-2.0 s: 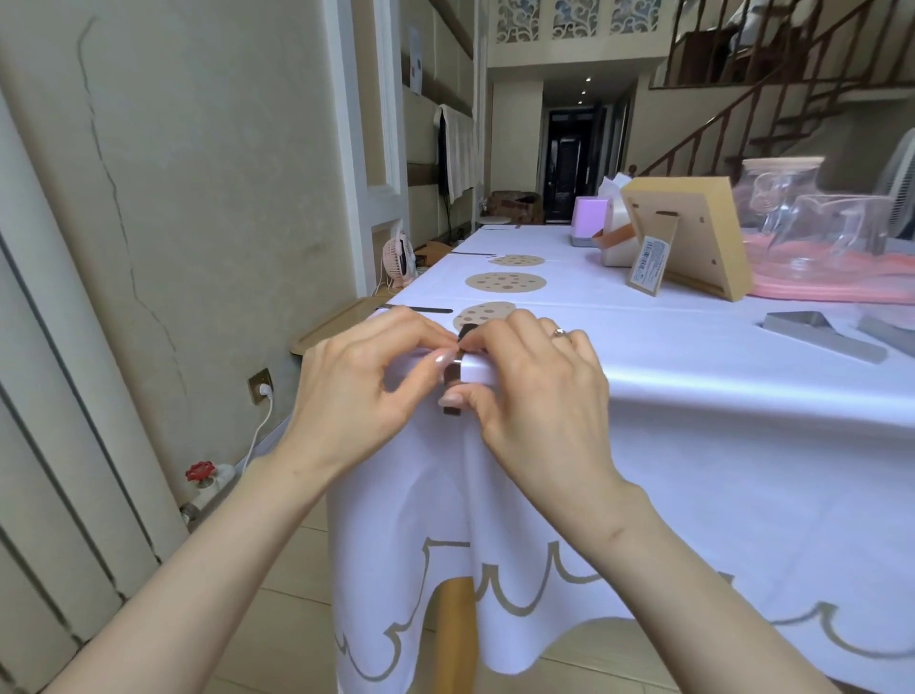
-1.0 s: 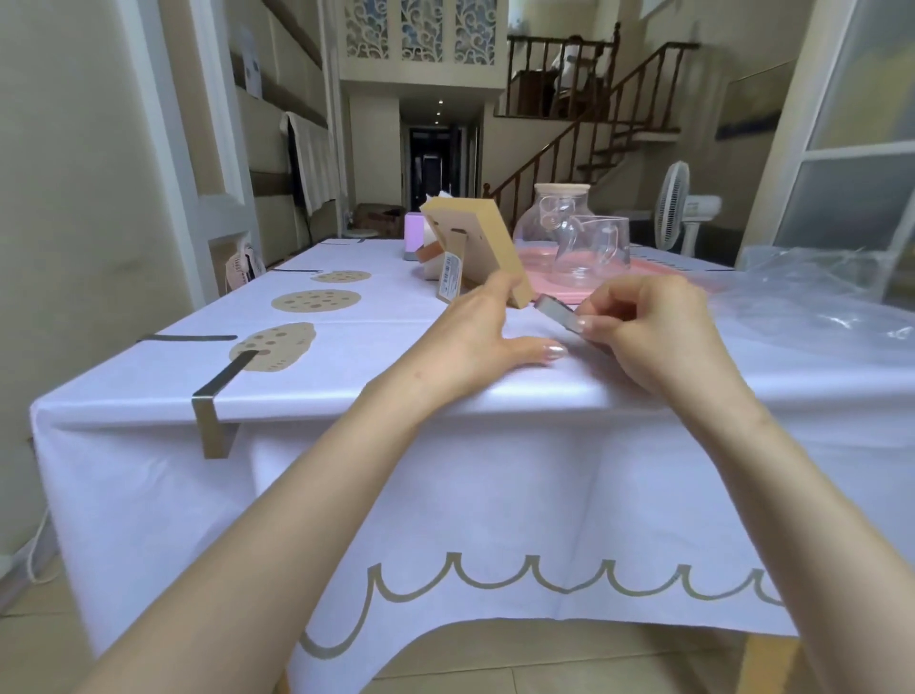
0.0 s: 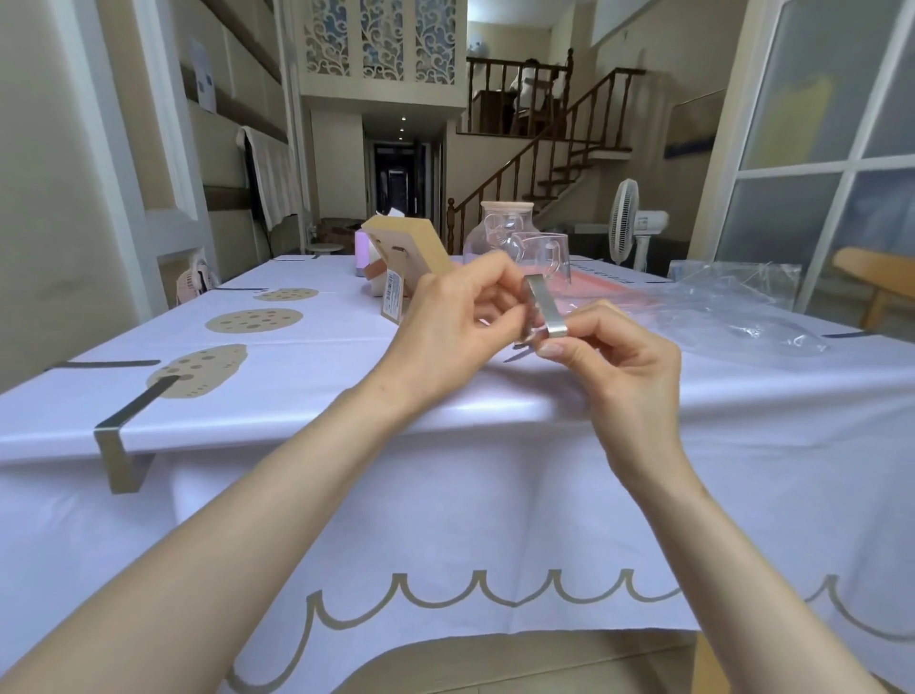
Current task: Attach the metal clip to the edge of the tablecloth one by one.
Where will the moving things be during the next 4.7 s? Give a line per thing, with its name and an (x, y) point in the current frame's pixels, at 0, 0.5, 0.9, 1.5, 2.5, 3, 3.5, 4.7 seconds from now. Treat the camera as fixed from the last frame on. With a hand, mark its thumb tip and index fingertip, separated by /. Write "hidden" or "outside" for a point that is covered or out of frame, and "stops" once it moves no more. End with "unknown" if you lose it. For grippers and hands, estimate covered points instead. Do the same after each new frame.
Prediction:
metal tablecloth clip: (543, 310) (599, 365) (605, 393) (587, 422) (584, 402) (578, 390) (585, 397) (592, 371)
left hand: (522, 312)/(529, 305) (556, 349)/(564, 339) (576, 360)/(574, 353) (571, 380)/(567, 386) (548, 406)/(564, 345) (566, 408)/(553, 347) (555, 418)/(590, 371) (537, 365)/(535, 374)
right hand: (535, 341)/(538, 347) (594, 402)/(595, 420) (586, 431)/(581, 440) (571, 440)/(562, 453) (561, 428)/(566, 388) (550, 419)/(572, 374) (556, 418)/(575, 428) (593, 389)/(588, 331)

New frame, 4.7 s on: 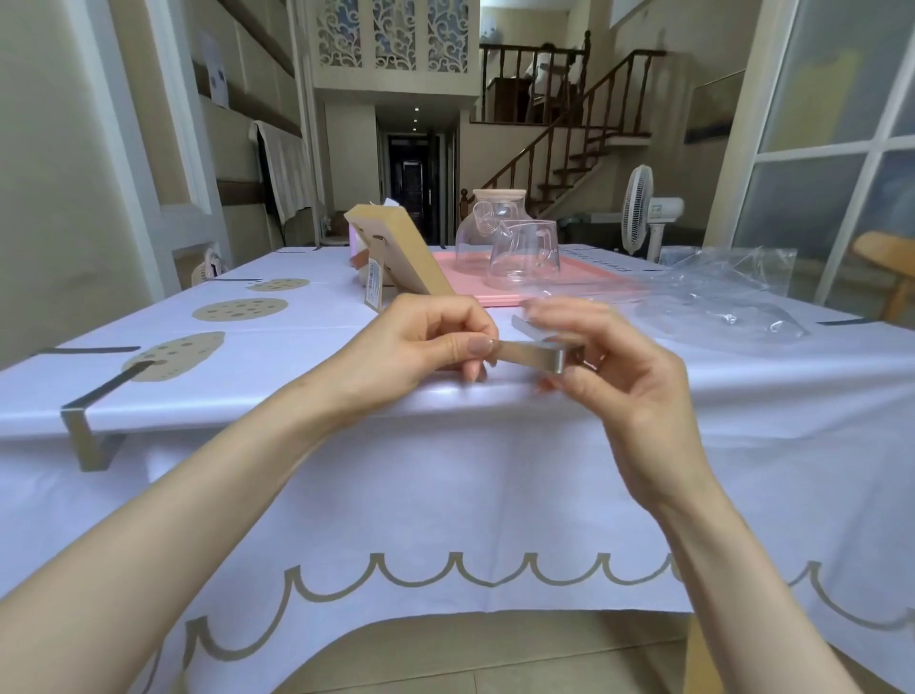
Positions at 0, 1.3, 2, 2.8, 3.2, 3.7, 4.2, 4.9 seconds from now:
metal tablecloth clip: (536, 355) (554, 414) (537, 408) (538, 395) (544, 389) (540, 388) (543, 389) (537, 419)
metal tablecloth clip: (532, 328) (532, 328) (532, 328) (532, 328) (532, 328) (532, 328) (532, 328) (548, 318)
left hand: (494, 350)/(489, 359) (518, 397)/(548, 363) (504, 404)/(534, 361) (541, 400)/(539, 367) (548, 385)/(543, 366) (543, 376)/(539, 361) (553, 435)/(541, 366) (566, 382)/(539, 347)
right hand: (548, 374)/(537, 315) (557, 433)/(540, 459) (528, 431)/(515, 443) (538, 407)/(543, 372) (538, 403)/(541, 374) (537, 400)/(542, 379) (540, 400)/(543, 380) (558, 332)/(554, 331)

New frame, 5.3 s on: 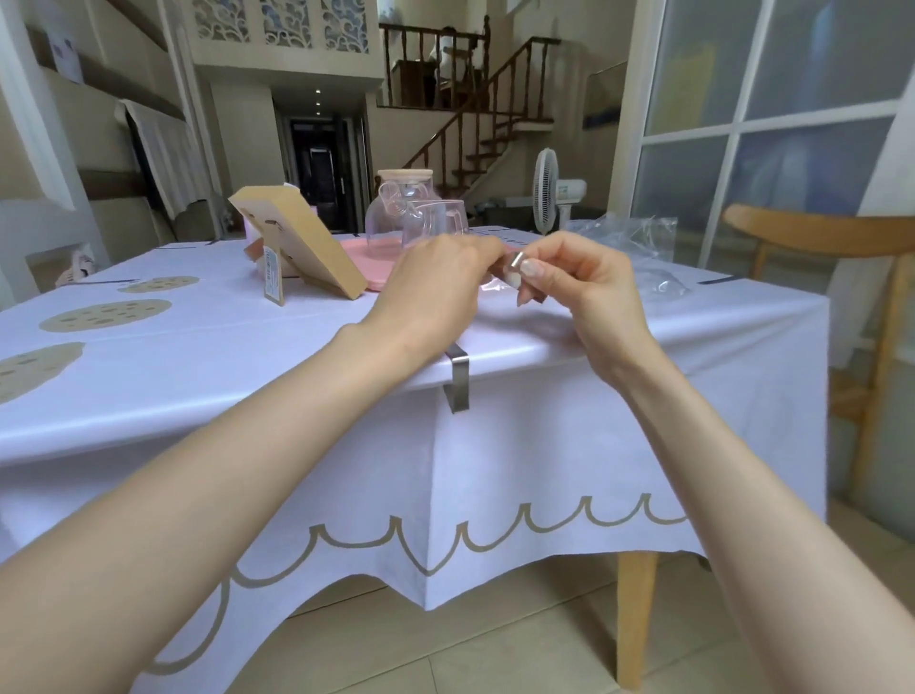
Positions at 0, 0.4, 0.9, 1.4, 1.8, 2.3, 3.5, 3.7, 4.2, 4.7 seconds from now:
metal tablecloth clip: (513, 266) (605, 300) (734, 308) (788, 293) (806, 290) (806, 319) (757, 321) (752, 319) stops
left hand: (478, 261)/(503, 253) (579, 297)/(581, 292) (711, 282)/(716, 291) (743, 283)/(755, 286) (754, 289)/(762, 292) (762, 293)/(766, 296) (707, 339)/(720, 290) (721, 346)/(724, 287) (743, 355)/(738, 298) (725, 347)/(740, 292)
right hand: (515, 269)/(519, 273) (604, 320)/(615, 309) (727, 330)/(739, 308) (762, 310)/(770, 280) (789, 312)/(800, 306) (781, 338)/(780, 337) (746, 342)/(745, 295) (736, 336)/(745, 298) (719, 347)/(748, 298) (721, 344)/(752, 292)

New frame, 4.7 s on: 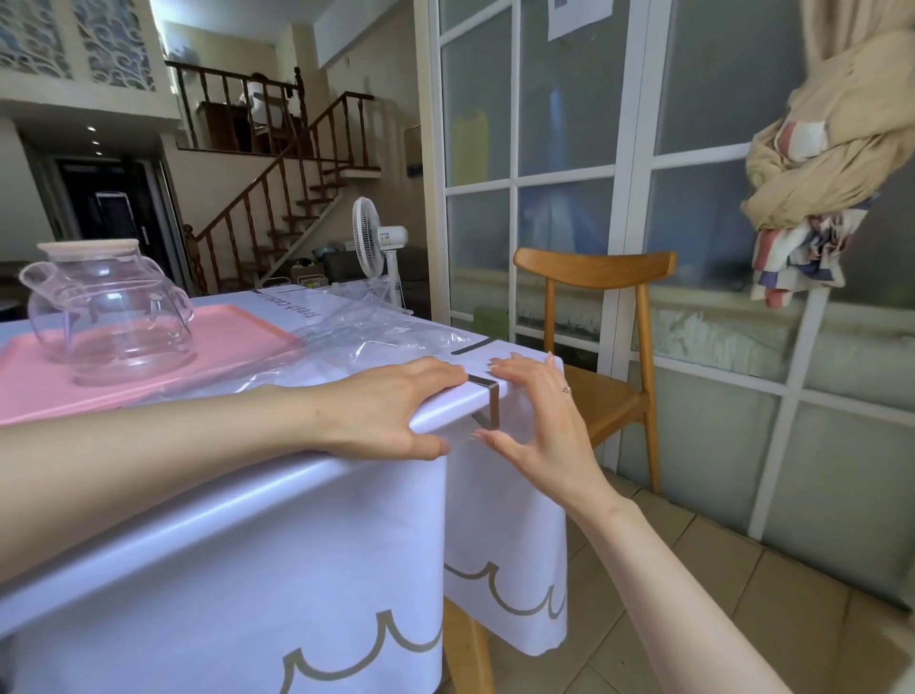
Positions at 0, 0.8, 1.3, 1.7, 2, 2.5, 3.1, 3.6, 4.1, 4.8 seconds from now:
metal tablecloth clip: (490, 392) (491, 394) (479, 386) (472, 375) stops
left hand: (456, 443)/(477, 366) (446, 436)/(471, 372) (437, 440)/(485, 381) (431, 431)/(480, 383) (435, 428)/(461, 381) (438, 452)/(460, 402) (523, 467)/(455, 410) (506, 450)/(451, 395) (517, 449)/(455, 389) (507, 465)/(447, 400)
right hand: (468, 424)/(489, 363) (469, 440)/(494, 375) (489, 423)/(490, 380) (491, 435)/(477, 390) (518, 433)/(477, 381) (485, 408)/(542, 353) (513, 362)/(504, 357) (549, 425)/(493, 374) (549, 427)/(493, 377) (543, 418)/(481, 380)

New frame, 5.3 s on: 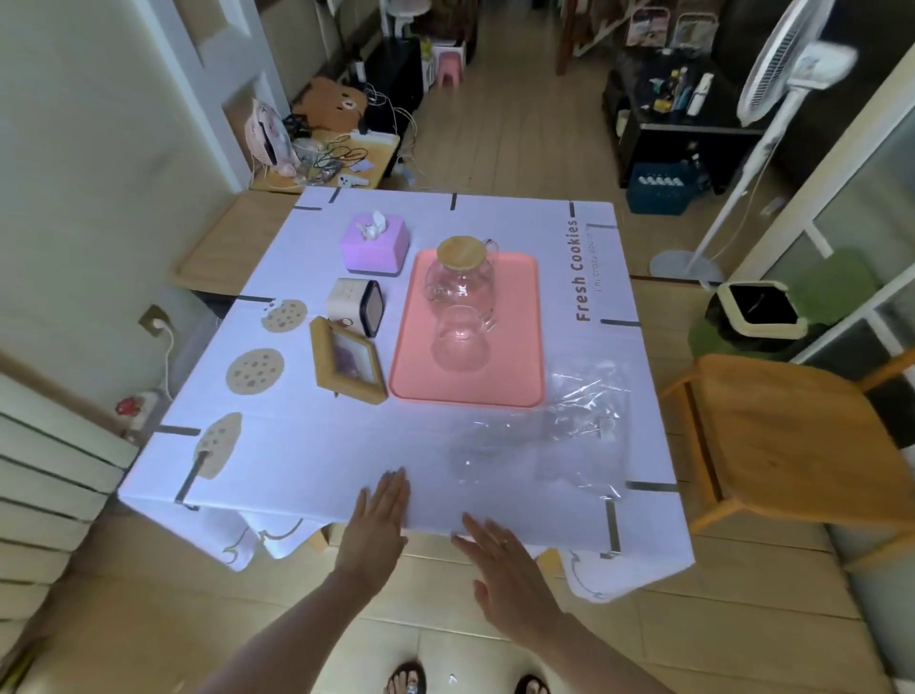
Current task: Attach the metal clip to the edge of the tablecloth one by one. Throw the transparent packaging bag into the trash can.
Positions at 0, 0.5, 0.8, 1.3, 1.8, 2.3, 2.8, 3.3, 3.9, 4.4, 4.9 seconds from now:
transparent packaging bag: (569, 432) (569, 432) (569, 432) (569, 432) (569, 432) (569, 432) (596, 421) (587, 416) (600, 409) (604, 409) (663, 275)
left hand: (400, 573)/(404, 496) (377, 568)/(382, 495) (369, 570)/(383, 506) (367, 529)/(355, 467) (473, 551)/(493, 500) (530, 479)/(532, 437) (528, 415)/(535, 420) (551, 435)/(555, 421) (573, 417)/(560, 423) (577, 434)/(569, 428) (667, 266)/(647, 290)
right hand: (479, 621)/(453, 554) (419, 633)/(407, 543) (433, 624)/(419, 533) (440, 556)/(431, 494) (562, 526)/(543, 499) (676, 486)/(648, 474) (666, 425)/(639, 415) (619, 415)/(586, 401) (609, 360)/(596, 356) (615, 398)/(624, 386) (682, 294)/(661, 265)

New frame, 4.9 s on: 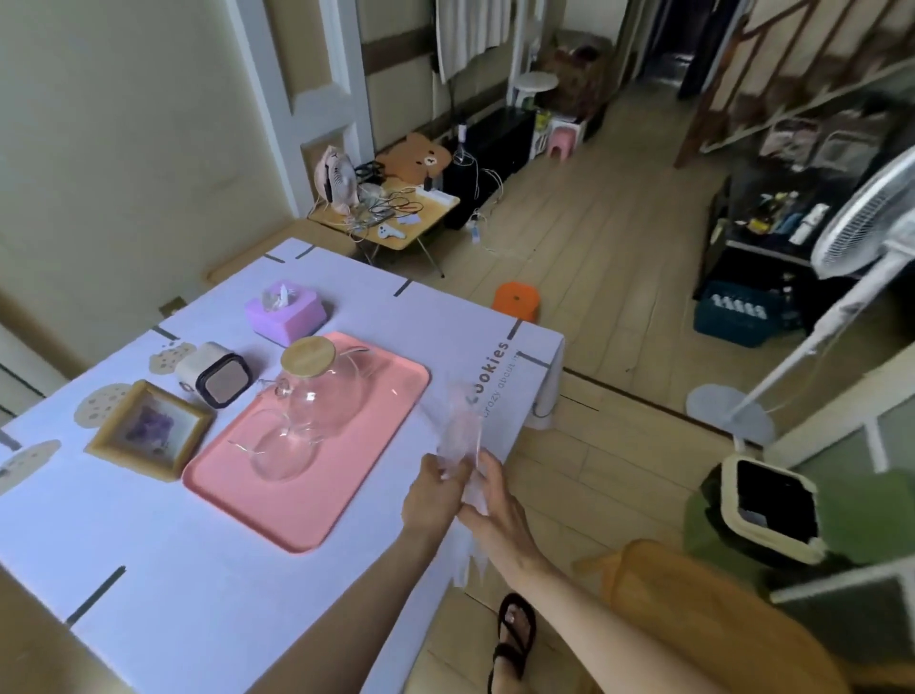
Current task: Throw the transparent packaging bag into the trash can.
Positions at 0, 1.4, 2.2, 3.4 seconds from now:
transparent packaging bag: (463, 465) (821, 505) (814, 428) (776, 512)
left hand: (471, 455)/(453, 472) (796, 465)/(805, 472) (816, 409)/(826, 414) (762, 494)/(760, 503)
right hand: (447, 503)/(460, 453) (821, 530)/(817, 529) (802, 451)/(814, 449) (756, 507)/(757, 514)

